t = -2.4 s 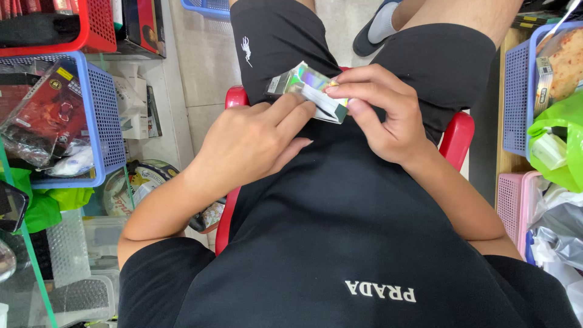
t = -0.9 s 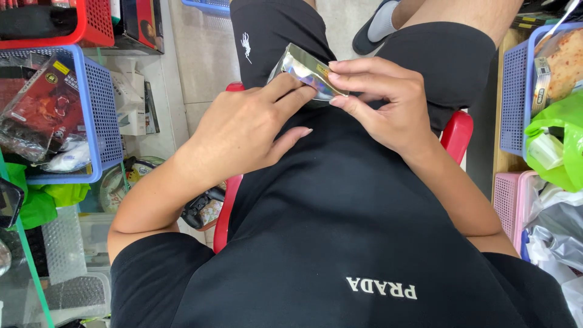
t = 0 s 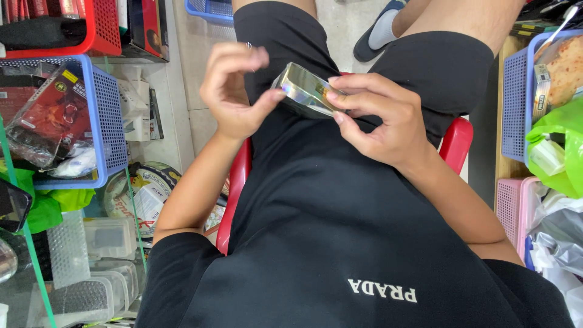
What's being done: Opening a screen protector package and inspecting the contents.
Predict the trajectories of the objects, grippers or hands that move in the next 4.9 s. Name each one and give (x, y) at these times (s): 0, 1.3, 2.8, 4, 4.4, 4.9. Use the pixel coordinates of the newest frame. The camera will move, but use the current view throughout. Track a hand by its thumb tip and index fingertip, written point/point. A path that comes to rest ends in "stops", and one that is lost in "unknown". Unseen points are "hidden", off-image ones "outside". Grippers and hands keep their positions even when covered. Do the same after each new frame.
screen protector box with handwritten label: (308, 91) (309, 81) (308, 91) outside outside outside
left hand: (282, 89)/(260, 61) (310, 100)/(318, 93) (313, 106)/(276, 59) (352, 29)/outside outside outside
right hand: (337, 112)/(330, 94) (325, 80)/(327, 73) (319, 121)/(310, 76) outside outside (274, 2)/outside

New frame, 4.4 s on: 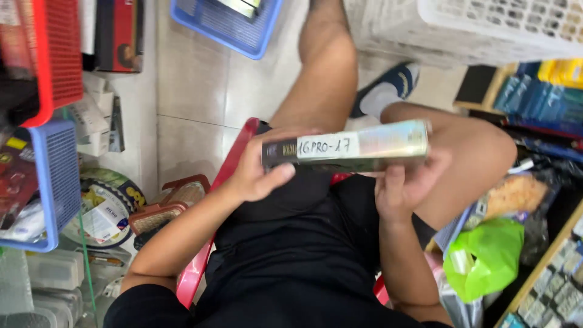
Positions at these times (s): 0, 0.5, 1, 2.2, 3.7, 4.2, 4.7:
screen protector box with handwritten label: (346, 149) (249, 90) outside hidden outside stops
holographic King Kong Glass box: hidden hidden hidden hidden hidden outside (374, 185)
left hand: (295, 176)/(309, 136) (232, 116)/(274, 100) outside outside unknown
right hand: (398, 169)/(418, 154) (285, 140)/(304, 140) (297, 40)/(313, 7) outside outside outside (431, 138)/(431, 117)

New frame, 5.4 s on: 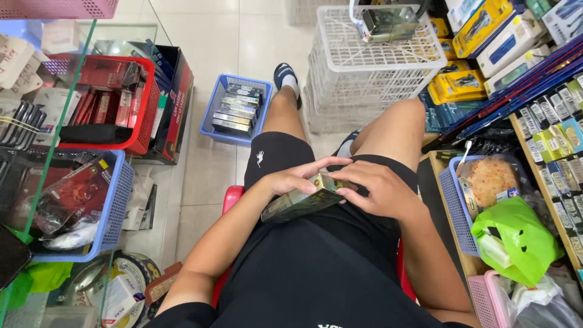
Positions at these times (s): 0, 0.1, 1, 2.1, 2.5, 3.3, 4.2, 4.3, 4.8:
holographic King Kong Glass box: (305, 199) (307, 194) (335, 176) (326, 134) (270, 149) (286, 161) (298, 167) (298, 167) (289, 174)
black glass screen protector: hidden hidden hidden (407, 172) (413, 185) (409, 195) (420, 192) (420, 191) (434, 186)
white protective sleeve: hidden hidden (390, 164) (388, 170) (408, 183) (397, 190) (405, 188) (405, 187) (416, 183)
stack of white-sleeved screen protectors: hidden hidden (392, 160) (389, 172) (392, 176) (383, 180) (385, 191) stops
left hand: (313, 191)/(349, 159) (316, 182)/(347, 160) (297, 147)/(308, 163) (295, 136)/(300, 81) (225, 155)/(245, 108) (263, 182)/(262, 136) (322, 187)/(327, 146) (324, 185)/(329, 145) (337, 183)/(346, 148)
right hand: (341, 193)/(332, 175) (346, 186)/(339, 169) (398, 164)/(385, 160) (405, 179)/(392, 167) (432, 195)/(422, 179) (422, 200)/(426, 193) (437, 193)/(446, 186) (442, 193)/(448, 185) (461, 187)/(472, 185)

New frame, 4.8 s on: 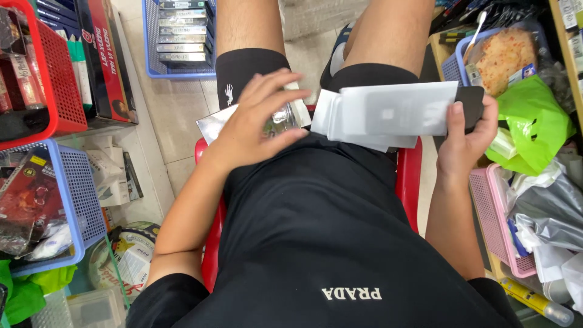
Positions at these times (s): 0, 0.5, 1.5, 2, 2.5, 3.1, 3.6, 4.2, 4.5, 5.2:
black glass screen protector: (421, 109) (403, 71) (282, 97) (283, 95) (321, 113) (443, 113) (414, 121) (424, 101) (386, 112) (304, 124)
white protective sleeve: (399, 109) (321, 134) (267, 128) (282, 131) (301, 139) (303, 127) (292, 131) (298, 122) (299, 125) (301, 127)
left hand: (302, 131)/(304, 84) (331, 148)/(360, 137) (257, 110)/(313, 89) (259, 101)/(297, 90) (286, 121)/(337, 123) (297, 125)/(301, 115) (299, 131)/(303, 118) (302, 128)/(301, 120) stops
right hand: (453, 104)/(466, 100) (455, 50)/(473, 33) (290, 196)/(268, 163) (297, 177)/(264, 137) (325, 62)/(292, 14) (489, 91)/(514, 67) (478, 118)/(505, 94) (486, 93)/(519, 72) (451, 98)/(483, 78) (326, 143)/(320, 113)

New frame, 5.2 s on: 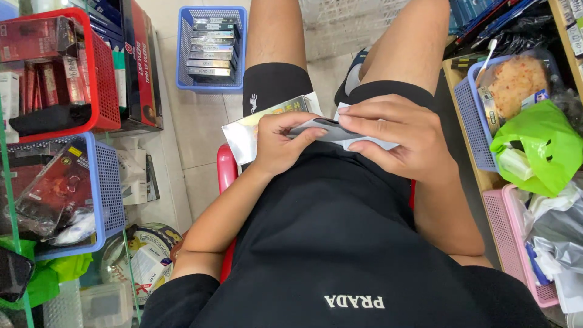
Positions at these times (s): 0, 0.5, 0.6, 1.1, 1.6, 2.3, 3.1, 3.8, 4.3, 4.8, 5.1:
holographic King Kong Glass box: (269, 126) (269, 125) (270, 124) (281, 113) (273, 111) (302, 123) (276, 125) (276, 131) stops
black glass screen protector: (326, 130) (371, 99) (396, 82) (361, 82) (358, 104) hidden hidden hidden hidden hidden hidden
white protective sleeve: (323, 133) (371, 99) (396, 82) (361, 82) (358, 104) hidden hidden hidden hidden hidden hidden
black glass screen protector: hidden hidden hidden hidden hidden (395, 136) (401, 75) (322, 157) (321, 166) (319, 155) (335, 135)
white protective sleeve: (386, 138) (386, 138) (386, 138) (386, 138) (386, 138) (386, 138) (402, 76) (321, 160) (319, 170) (314, 160) (320, 145)
left hand: (321, 132)/(323, 123) (311, 123)/(310, 91) (311, 134)/(307, 87) (304, 133)/(296, 77) (300, 128)/(284, 72) (324, 149)/(341, 90) (322, 136)/(319, 89) (330, 192)/(335, 133) (321, 188)/(342, 156) (325, 176)/(341, 155) (322, 164)/(341, 147)
right hand: (348, 148)/(345, 118) (388, 110)/(395, 87) (414, 95)/(428, 80) (391, 98)/(417, 89) (389, 116)/(414, 103) (380, 128)/(386, 99) (408, 71)/(419, 61) (348, 135)/(353, 124) (339, 167)/(339, 156) (338, 149)/(336, 140) (359, 119)/(362, 113)

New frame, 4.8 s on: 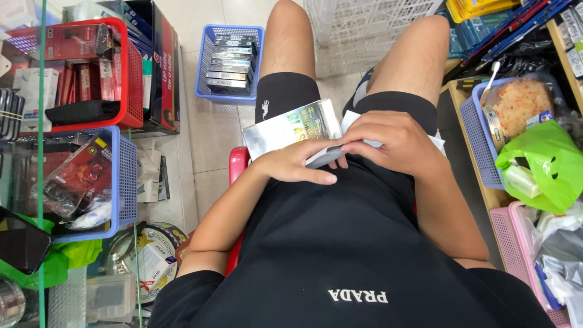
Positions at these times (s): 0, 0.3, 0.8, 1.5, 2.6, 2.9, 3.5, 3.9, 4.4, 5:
black glass screen protector: (328, 155) (344, 136) (409, 124) (315, 119) (324, 125) (336, 120) (453, 121) (422, 114) (403, 101) (324, 135)
white protective sleeve: (323, 157) (320, 141) (317, 120) (280, 145) (281, 148) (287, 146) (320, 111) (321, 116) (332, 142) (310, 146)
left hand: (333, 175)/(349, 158) (330, 164)/(349, 150) (319, 137)/(342, 125) (285, 137)/(334, 130) (294, 119)/(337, 125) (307, 121)/(342, 129) (322, 130)/(324, 123) (320, 129)/(320, 125) (323, 138)/(327, 133) (315, 127)/(318, 124)
right hand: (346, 149)/(345, 140) (366, 121)/(369, 116) (488, 80)/(483, 82) (360, 161)/(346, 106) (348, 127)/(317, 80) (361, 100)/(363, 73) (502, 115)/(530, 102) (476, 119)/(506, 109) (434, 95)/(481, 74) (358, 132)/(353, 129)

